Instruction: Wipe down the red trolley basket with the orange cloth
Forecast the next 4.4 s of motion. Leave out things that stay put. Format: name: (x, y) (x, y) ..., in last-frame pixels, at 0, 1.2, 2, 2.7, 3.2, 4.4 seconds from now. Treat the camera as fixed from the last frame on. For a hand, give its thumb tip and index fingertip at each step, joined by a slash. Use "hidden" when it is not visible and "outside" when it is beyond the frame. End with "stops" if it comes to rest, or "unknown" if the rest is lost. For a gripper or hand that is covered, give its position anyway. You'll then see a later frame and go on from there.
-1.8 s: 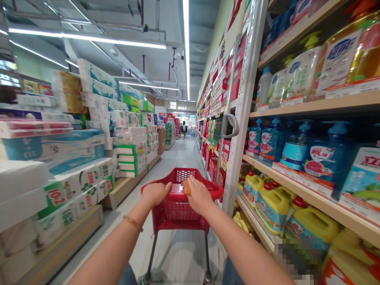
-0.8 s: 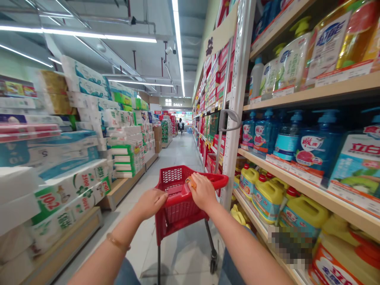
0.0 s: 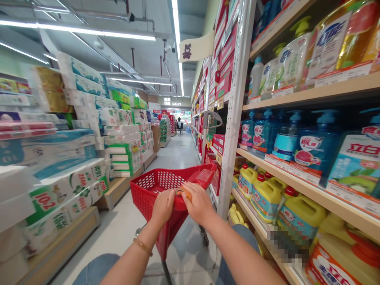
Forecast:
red shopping trolley: (169, 202) (160, 209) (165, 205) (172, 197) (178, 197) (176, 193)
orange cloth: (186, 194) (187, 192) (182, 195) (175, 204) (189, 207) (189, 215)
left hand: (173, 193)/(178, 195) (174, 199)/(174, 202) (160, 215)/(159, 210) (164, 220)/(163, 225) (172, 219)/(166, 223) (183, 221)/(180, 220)
right hand: (185, 192)/(183, 184) (189, 194)/(189, 183) (182, 199)/(182, 189) (173, 207)/(172, 202) (189, 211)/(186, 204) (189, 215)/(187, 206)

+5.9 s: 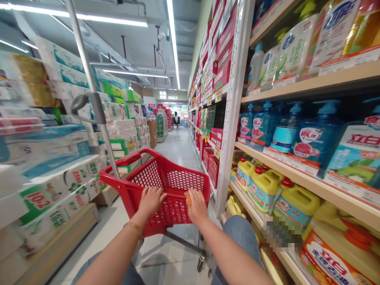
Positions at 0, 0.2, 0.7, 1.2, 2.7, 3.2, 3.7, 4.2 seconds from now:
red shopping trolley: (161, 195) (160, 195) (164, 195) (171, 197) (162, 194) (160, 187) (162, 187) (166, 189)
orange cloth: (189, 201) (192, 195) (183, 191) (177, 191) (174, 186) (176, 188) (173, 184) (176, 181)
left hand: (166, 194)/(163, 195) (162, 191)/(159, 193) (159, 192)/(152, 193) (149, 189)/(140, 174) unknown
right hand: (190, 199)/(188, 190) (193, 195)/(192, 188) (182, 195)/(182, 185) (177, 193)/(177, 183) (171, 189)/(169, 181) (174, 191)/(180, 178) (174, 187)/(174, 174) (176, 181)/(176, 172)

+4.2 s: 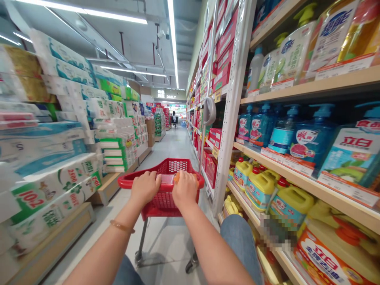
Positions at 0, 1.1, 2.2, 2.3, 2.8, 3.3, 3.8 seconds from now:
red shopping trolley: (166, 187) (171, 191) (173, 188) (171, 189) (164, 193) (161, 196) (165, 191)
orange cloth: (176, 179) (176, 174) (188, 182) (193, 177) (190, 180) (189, 180) (178, 185)
left hand: (160, 177)/(158, 175) (160, 179)/(156, 186) (176, 183)/(180, 181) (176, 182)/(179, 184) (173, 183)/(171, 188) (173, 188)/(169, 193) (168, 192)/(163, 197)
right hand: (176, 179)/(177, 170) (174, 176)/(176, 168) (187, 181)/(183, 174) (190, 178)/(186, 174) (188, 178)/(189, 175) (187, 182)/(188, 176) (179, 187)/(178, 179)

